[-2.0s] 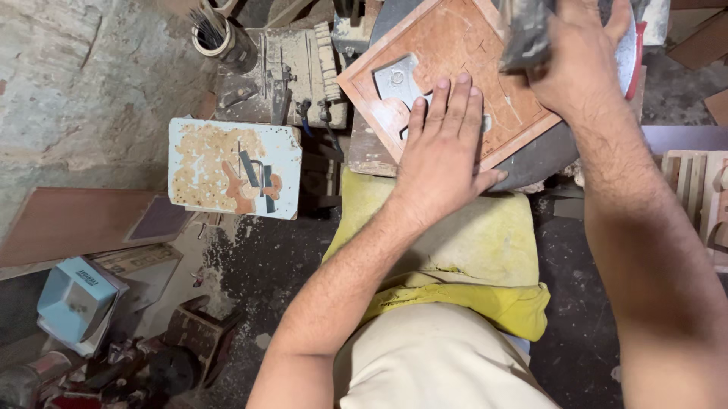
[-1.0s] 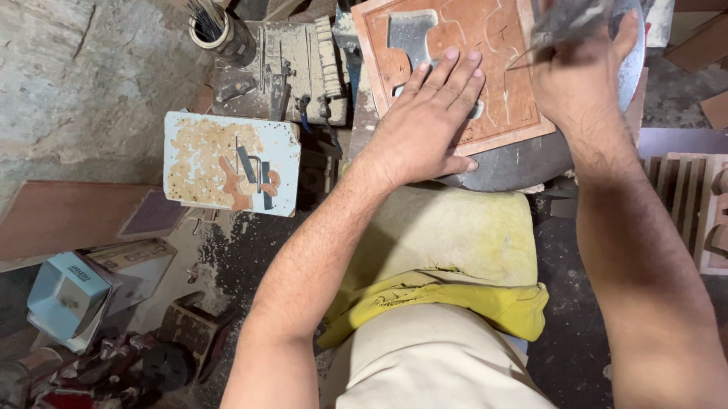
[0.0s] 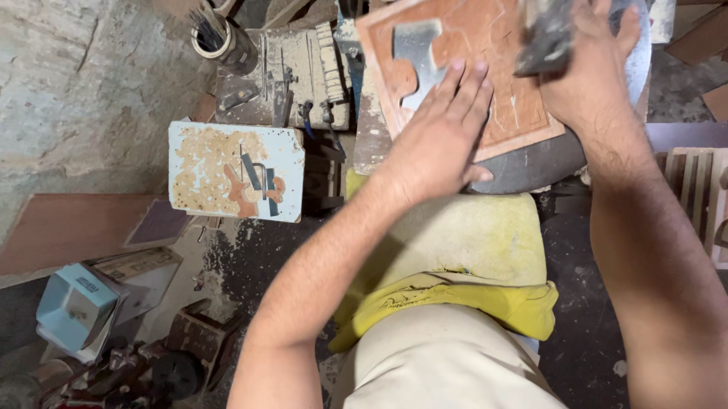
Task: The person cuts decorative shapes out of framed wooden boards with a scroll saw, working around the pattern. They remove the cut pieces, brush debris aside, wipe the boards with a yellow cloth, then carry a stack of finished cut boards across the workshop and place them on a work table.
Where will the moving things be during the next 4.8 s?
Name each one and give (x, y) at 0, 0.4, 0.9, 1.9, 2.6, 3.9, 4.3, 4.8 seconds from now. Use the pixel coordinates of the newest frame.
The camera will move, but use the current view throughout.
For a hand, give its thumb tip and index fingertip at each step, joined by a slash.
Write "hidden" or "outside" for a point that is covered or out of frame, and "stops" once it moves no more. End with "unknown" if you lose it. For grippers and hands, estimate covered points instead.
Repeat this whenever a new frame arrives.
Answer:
framed wooden board with cut-out pattern: (461, 66) (460, 70) (459, 65) (462, 51) (468, 50) (466, 49) (465, 45) (464, 42)
left hand: (483, 182)/(483, 80) (515, 177)/(487, 87) (501, 170)/(488, 73) (490, 161)/(488, 62) (490, 154)/(495, 53) (493, 151)/(490, 56) (488, 145)/(489, 52) (487, 140)/(488, 49)
right hand: (549, 50)/(542, 36) (541, 55)/(534, 56) (534, 69)/(540, 46) (549, 52)/(546, 29) (550, 55)/(552, 29) (547, 45)/(545, 26) (533, 57)/(549, 38) (504, 139)/(519, 96)

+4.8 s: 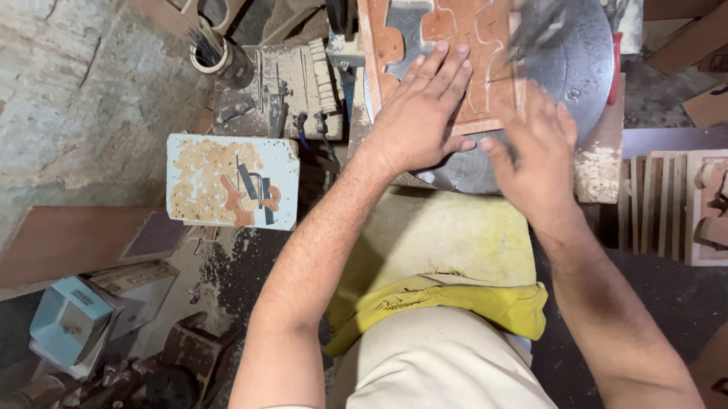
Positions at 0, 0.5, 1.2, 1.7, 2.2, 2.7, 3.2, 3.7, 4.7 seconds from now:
framed wooden board with cut-out pattern: (446, 55) (439, 54) (441, 47) (439, 59) (438, 59) (440, 62) (441, 61) (446, 67) (477, 63)
curvy wooden cut-out piece: hidden hidden hidden hidden (456, 36) (445, 42) (410, 104) (355, 95) (240, 190)
left hand: (471, 146)/(468, 61) (389, 109)/(362, 96) (397, 102)/(384, 123) (385, 141)/(388, 140) (479, 204)/(492, 134) (475, 206)/(488, 122) (422, 151)/(397, 113) (355, 128)/(344, 133) (257, 206)/(247, 207)
right hand: (487, 144)/(498, 103) (476, 146)/(483, 106) (475, 135)/(488, 96) (504, 127)/(519, 89) (507, 121)/(522, 87) (517, 121)/(522, 88) (512, 119)/(525, 87) (510, 128)/(531, 93) (520, 140)/(533, 120)

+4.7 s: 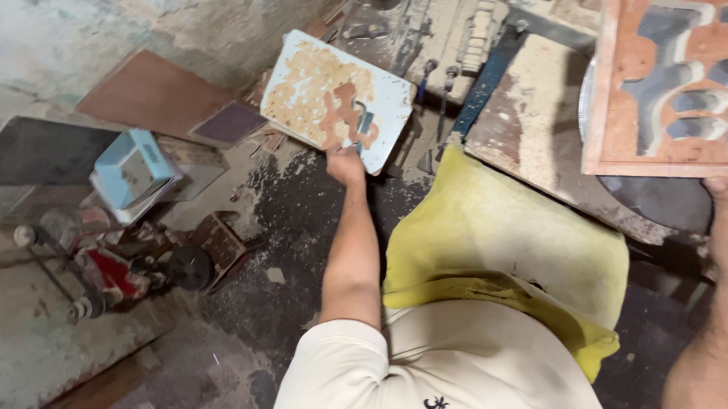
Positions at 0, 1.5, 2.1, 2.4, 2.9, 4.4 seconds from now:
framed wooden board with cut-out pattern: (677, 82) outside outside outside outside outside
curvy wooden cut-out piece: (339, 116) (362, 107) stops
left hand: (347, 139)/(336, 136) (678, 147)/(684, 50) (680, 145)/(695, 46) (683, 143)/(699, 42) (682, 135)/(706, 37) (677, 123)/outside
right hand: (682, 186)/(708, 171) (680, 152)/outside (690, 151)/outside (692, 146)/outside (695, 141)/outside (682, 132)/outside

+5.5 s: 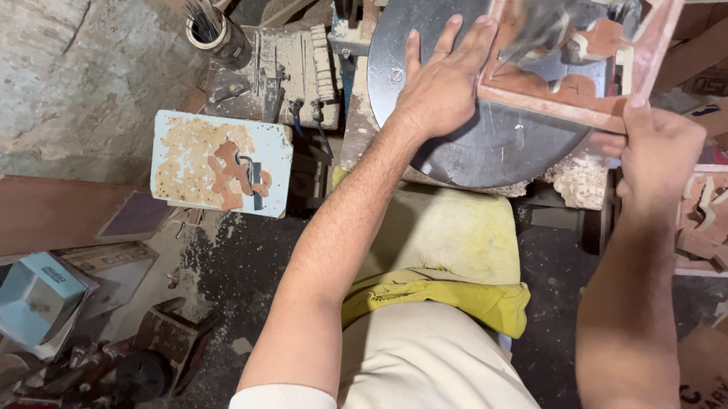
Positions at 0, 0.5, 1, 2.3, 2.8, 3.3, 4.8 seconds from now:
framed wooden board with cut-out pattern: (580, 48) (593, 79) (556, 136) (551, 139) (552, 140) (582, 102) (458, 59)
left hand: (456, 85)/(488, 19) (461, 74)/(486, 10) (479, 63)/(492, 3) (486, 46)/(498, 3) (479, 58)/(498, 4) (484, 66)/(494, 17) (388, 133)/(388, 82)
right hand: (639, 101)/(623, 113) (606, 156)/(587, 163) (498, 215)/(485, 219) (484, 207)/(469, 210) (493, 217)/(479, 222) (556, 194)/(546, 200) (525, 121)/(552, 89)

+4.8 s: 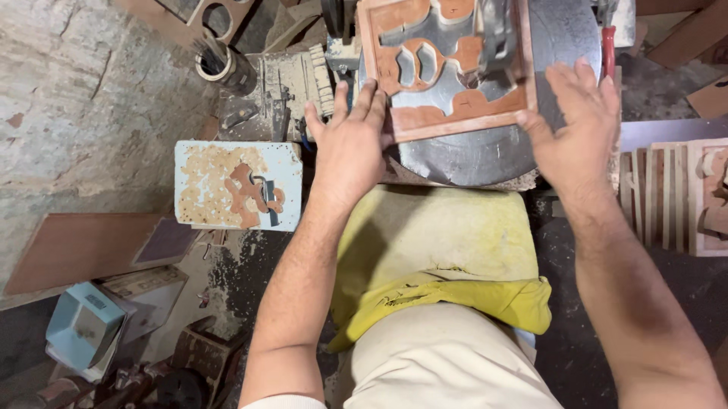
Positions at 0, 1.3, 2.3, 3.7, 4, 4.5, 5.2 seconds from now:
framed wooden board with cut-out pattern: (447, 61) (459, 44) (423, 50) (406, 64) (399, 91) (419, 133) (421, 124)
left hand: (386, 140)/(381, 92) (449, 101)/(451, 41) (462, 117)/(436, 60) (453, 115)/(426, 72) (462, 136)/(435, 94) (482, 156)/(462, 112) (481, 149)/(466, 104)
right hand: (523, 114)/(546, 79) (467, 119)/(496, 79) (490, 107)/(496, 82) (497, 82)/(499, 76) (499, 76)/(497, 59) (503, 70)/(493, 42) (501, 56)/(496, 18)

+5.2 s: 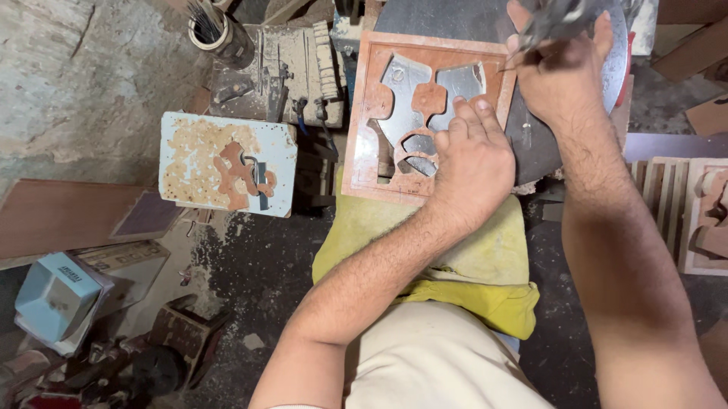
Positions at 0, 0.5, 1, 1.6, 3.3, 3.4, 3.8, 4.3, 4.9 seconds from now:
framed wooden board with cut-out pattern: (428, 118) (423, 117) (427, 29) (490, 27) (458, 33) (460, 32) (463, 30) (473, 35) (482, 45)
dark metal scroll saw lever: hidden hidden hidden hidden hidden hidden (558, 43) (596, 48) outside
left hand: (488, 149)/(477, 101) (481, 152)/(469, 106) (426, 103)/(445, 60) (438, 65)/(468, 44) (499, 81)/(491, 51) (514, 75)/(505, 44) (526, 68)/(514, 62) (456, 61)/(436, 32) (405, 80)/(407, 75)
right hand: (518, 54)/(518, 12) (514, 65)/(509, 23) (509, 87)/(510, 66) (487, 117)/(514, 88) unknown

